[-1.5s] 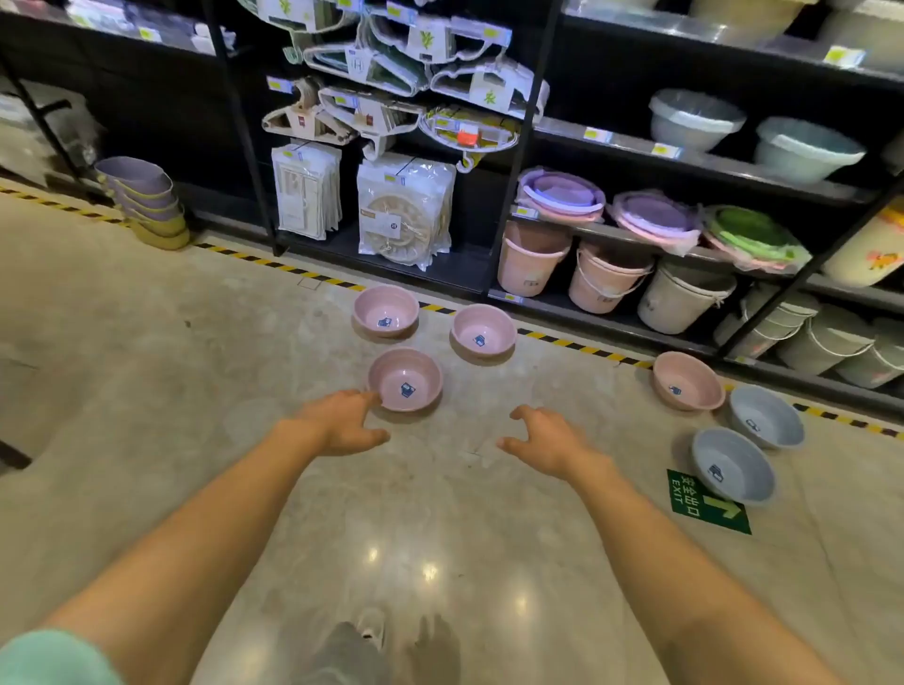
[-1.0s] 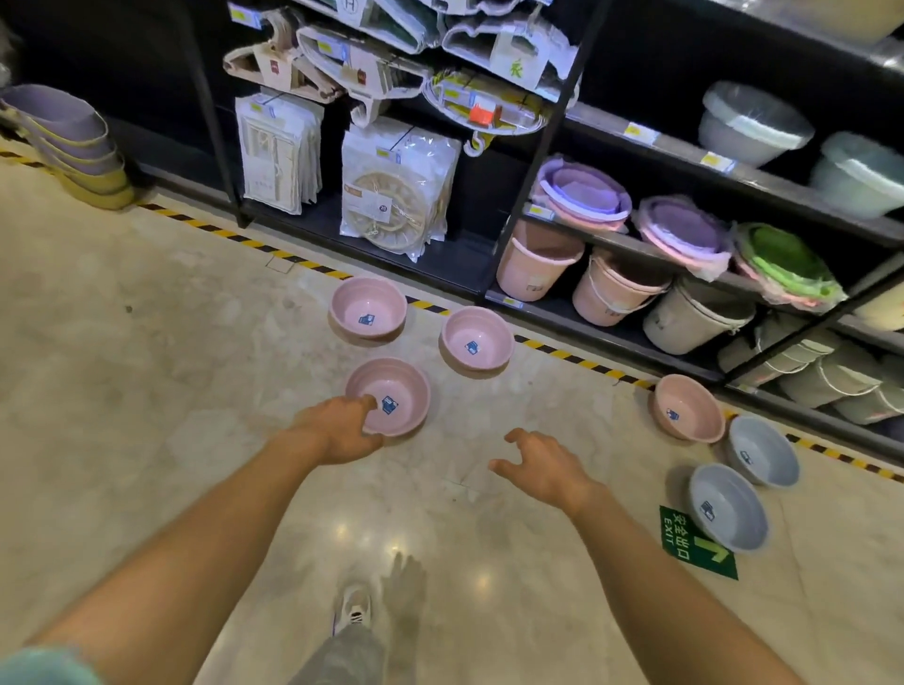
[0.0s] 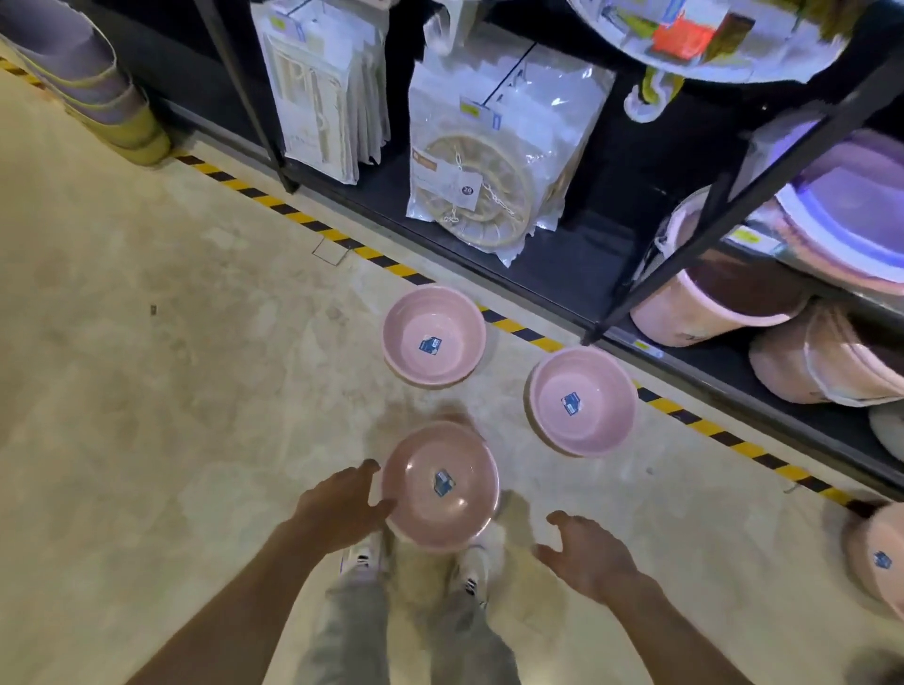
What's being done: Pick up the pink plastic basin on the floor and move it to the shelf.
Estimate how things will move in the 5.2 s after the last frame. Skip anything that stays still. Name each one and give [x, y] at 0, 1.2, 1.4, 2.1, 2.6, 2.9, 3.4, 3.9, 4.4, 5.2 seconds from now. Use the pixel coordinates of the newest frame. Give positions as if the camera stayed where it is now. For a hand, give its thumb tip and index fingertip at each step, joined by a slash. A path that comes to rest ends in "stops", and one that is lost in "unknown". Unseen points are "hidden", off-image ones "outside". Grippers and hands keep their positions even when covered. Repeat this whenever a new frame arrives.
pink plastic basin: [441, 484] [438, 480] [439, 468] [427, 333] [433, 324] [431, 332] [431, 332] [473, 314] [583, 375] [599, 401]
left hand: [396, 494]/[377, 462] [390, 464]/[385, 455] [391, 449]/[387, 445] [367, 319]/[355, 327] [387, 311]/[372, 313] [390, 317]/[374, 320] [387, 321]/[384, 326] [433, 289]/[426, 294] [541, 328]/[536, 327] [564, 359]/[554, 356]
right hand: [532, 539]/[549, 512] [488, 489]/[497, 492] [491, 475]/[496, 478] [486, 340]/[496, 360] [480, 328]/[497, 339] [478, 336]/[492, 345] [473, 350]/[482, 348] [518, 344]/[524, 343] [624, 427]/[633, 430] [631, 448]/[636, 450]

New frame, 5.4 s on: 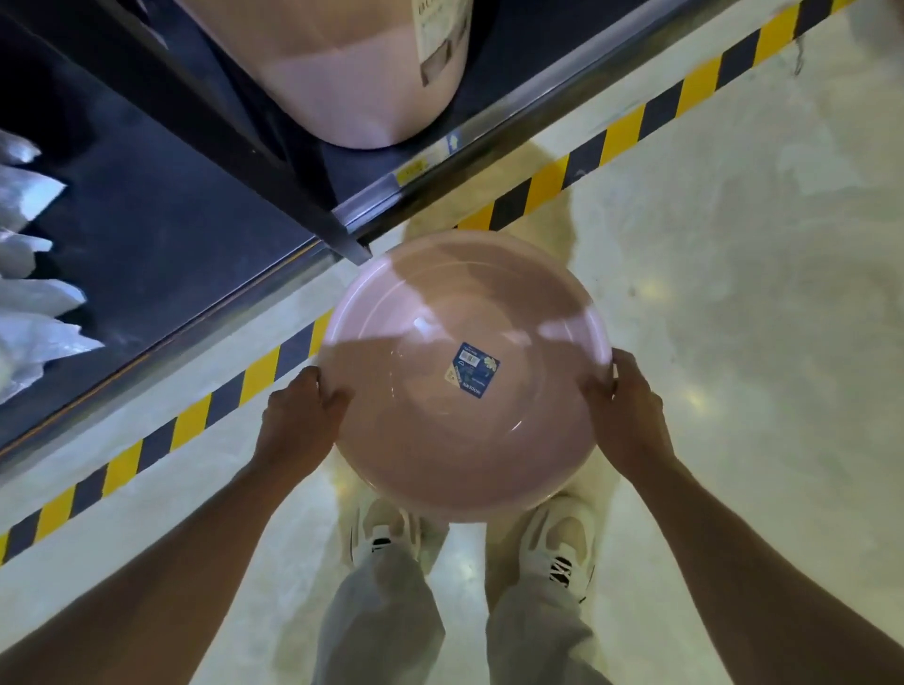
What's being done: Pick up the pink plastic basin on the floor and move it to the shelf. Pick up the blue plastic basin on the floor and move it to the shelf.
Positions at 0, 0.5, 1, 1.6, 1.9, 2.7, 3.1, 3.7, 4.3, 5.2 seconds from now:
pink plastic basin: [465, 376] [457, 356] [551, 302] hidden hidden hidden hidden hidden outside outside
left hand: [347, 386]/[329, 395] [353, 375]/[337, 376] [397, 276]/[372, 297] unknown
right hand: [588, 375]/[593, 358] [564, 366]/[573, 351] [737, 335]/[740, 317] unknown

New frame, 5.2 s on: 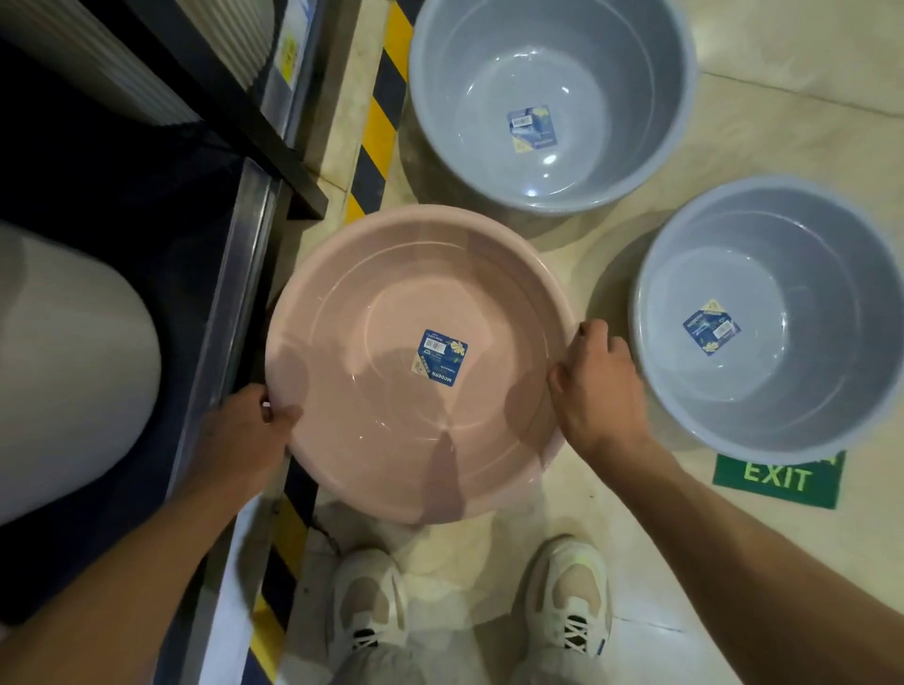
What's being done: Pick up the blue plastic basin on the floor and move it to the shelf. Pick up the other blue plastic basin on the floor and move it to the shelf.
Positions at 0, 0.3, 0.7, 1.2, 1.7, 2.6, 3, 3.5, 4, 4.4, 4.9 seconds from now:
blue plastic basin: [770, 319] [770, 319] [770, 319] [770, 319] [746, 331] outside [544, 96] [529, 119] [535, 143] [535, 143] hidden
left hand: [302, 404]/[292, 408] [310, 362]/[284, 344] [657, 260]/[629, 260] [694, 272]/[624, 251] [656, 279]/[628, 264] outside [440, 104]/[402, 128] [443, 128]/[425, 157] outside unknown
right hand: [565, 362]/[577, 352] [631, 351]/[651, 326] outside outside [870, 372]/[866, 397] outside outside/[719, 30] [688, 31]/[694, 59] outside unknown

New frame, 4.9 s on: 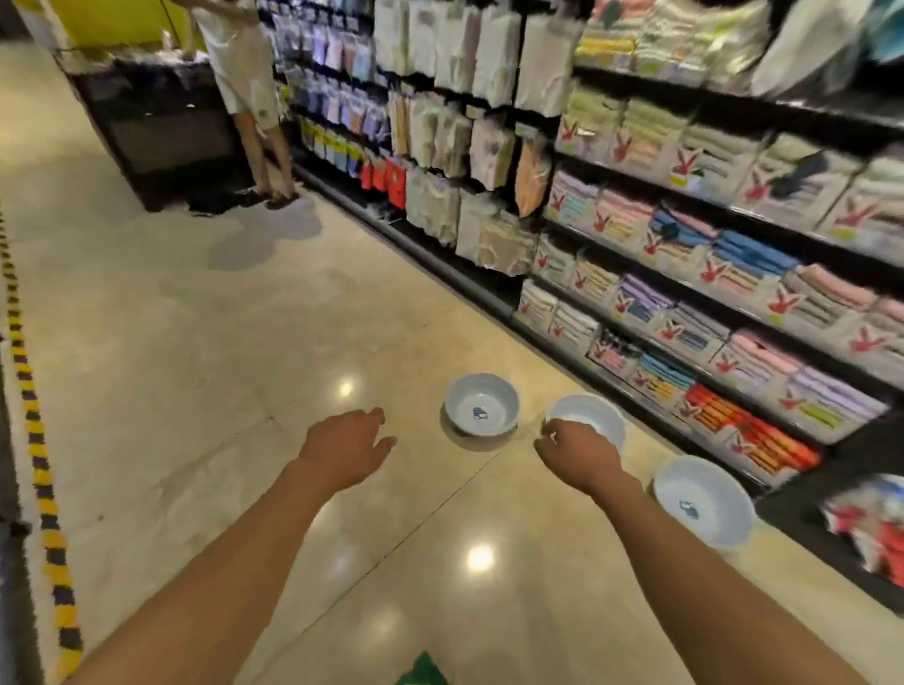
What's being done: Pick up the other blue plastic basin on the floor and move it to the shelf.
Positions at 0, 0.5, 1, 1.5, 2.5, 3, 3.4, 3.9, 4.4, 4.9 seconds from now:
blue plastic basin: [482, 404] [482, 404] [482, 404] [482, 404] [487, 400] [559, 366] [596, 395] [583, 430] [586, 432] [661, 424]
left hand: [395, 434]/[380, 419] [514, 361]/[510, 353] [485, 316]/[477, 316] [493, 330]/[487, 331] [464, 385]/[458, 384] [534, 342]/[528, 341] [571, 368]/[563, 366] [563, 402]/[560, 398] [567, 403]/[561, 397] [640, 388]/[634, 383]
right hand: [535, 440]/[540, 431] [606, 407]/[614, 410] [562, 345]/[571, 351] [552, 353]/[558, 359] [514, 418]/[517, 426] [585, 389]/[588, 399] [622, 419]/[625, 430] [601, 458]/[604, 467] [602, 462]/[608, 470] [675, 460]/[681, 469]

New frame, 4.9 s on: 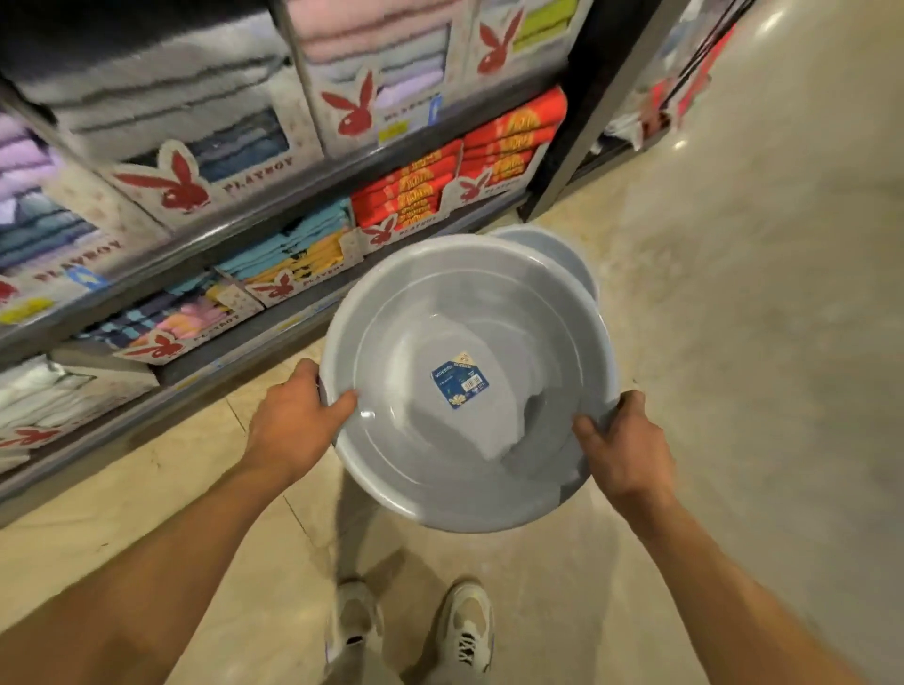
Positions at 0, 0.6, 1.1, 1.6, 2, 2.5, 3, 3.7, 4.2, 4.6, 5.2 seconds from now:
blue plastic basin: [470, 383] [596, 275] [557, 278] [535, 300] [532, 296] [670, 230] hidden hidden hidden hidden hidden
left hand: [357, 387]/[328, 389] [506, 258]/[470, 252] [489, 261]/[468, 258] [473, 285]/[456, 279] [470, 275]/[453, 269] [581, 188]/[567, 178] unknown
right hand: [582, 416]/[613, 420] [687, 320]/[713, 329] [633, 319]/[649, 327] [589, 340]/[605, 343] [589, 334]/[598, 339] [753, 287]/[764, 290] unknown

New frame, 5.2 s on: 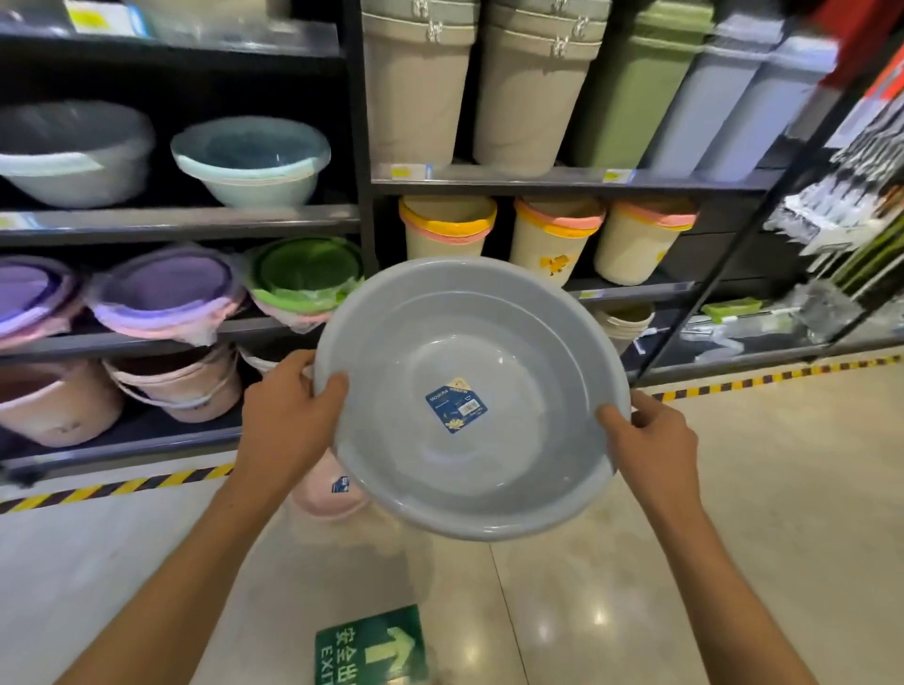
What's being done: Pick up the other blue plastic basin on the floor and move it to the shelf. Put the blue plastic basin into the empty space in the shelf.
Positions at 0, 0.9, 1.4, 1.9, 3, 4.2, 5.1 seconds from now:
blue plastic basin: [472, 397] [447, 377] [437, 430] [432, 457] [438, 461] [334, 452] [337, 470]
left hand: [337, 372]/[336, 360] [386, 379]/[376, 376] [389, 444]/[381, 447] [393, 476]/[385, 481] [402, 486]/[389, 484] [302, 493]/[289, 500] [310, 508]/[303, 515]
right hand: [605, 412]/[599, 416] [509, 378]/[509, 369] [480, 430]/[482, 432] [472, 456]/[476, 456] [474, 465]/[479, 466] [371, 435]/[375, 433] [373, 457]/[372, 447]

